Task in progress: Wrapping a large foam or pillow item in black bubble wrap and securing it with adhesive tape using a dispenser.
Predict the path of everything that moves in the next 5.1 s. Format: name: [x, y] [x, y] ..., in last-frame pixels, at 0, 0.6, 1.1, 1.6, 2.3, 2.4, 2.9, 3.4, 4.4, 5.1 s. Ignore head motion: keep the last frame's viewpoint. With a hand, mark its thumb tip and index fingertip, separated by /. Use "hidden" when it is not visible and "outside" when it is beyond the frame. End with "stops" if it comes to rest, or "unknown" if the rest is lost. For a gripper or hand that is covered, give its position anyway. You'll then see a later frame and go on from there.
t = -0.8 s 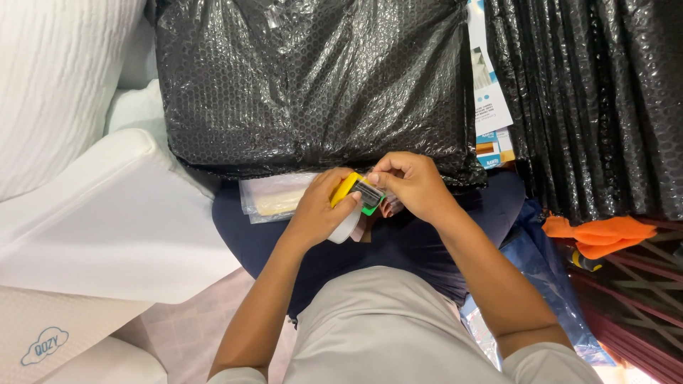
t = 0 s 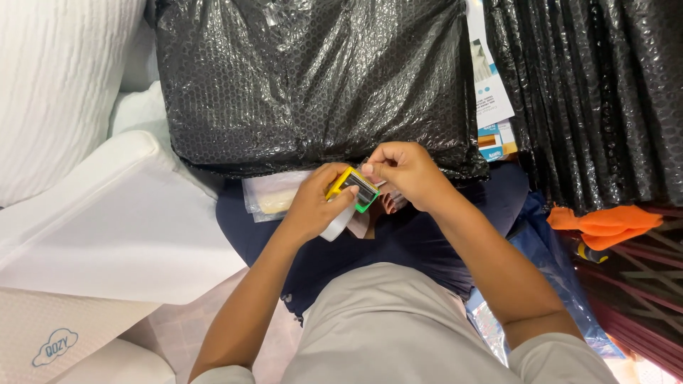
yellow, green and red tape dispenser with tape roll: [349, 199] [348, 197] [318, 190] [302, 125] outside outside outside hidden hidden hidden
strip of clear adhesive tape: hidden hidden hidden hidden hidden hidden hidden hidden [352, 212] [334, 193]
left hand: [356, 192]/[353, 177] [355, 191]/[353, 174] [281, 186]/[322, 155] [260, 106]/[289, 95] [150, 107]/[170, 67] [168, 122]/[183, 84] [217, 147]/[221, 118] [306, 184]/[304, 166] [351, 204]/[354, 210] [330, 181]/[340, 186]
right hand: [368, 165]/[369, 168] [362, 167]/[363, 167] [366, 116]/[367, 121] [339, 166]/[323, 154] outside outside outside [305, 183]/[320, 128] [352, 212]/[359, 158] [356, 243]/[361, 161]

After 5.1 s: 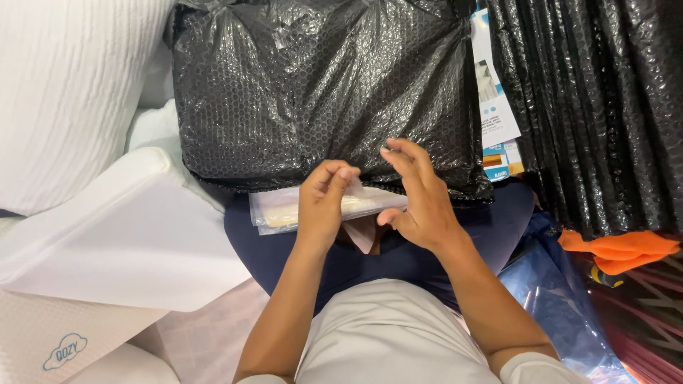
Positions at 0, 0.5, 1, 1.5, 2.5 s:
strip of clear adhesive tape: [353, 181] [334, 212] [331, 223] [338, 209] [363, 188]
left hand: [350, 169]/[359, 175] [335, 205]/[337, 158] [334, 220]/[338, 161] [341, 188]/[336, 158] [308, 173]/[338, 180]
right hand: [375, 225]/[381, 148] [354, 204]/[338, 207] [337, 215]/[331, 208] [335, 230]/[347, 196] [387, 183]/[384, 184]

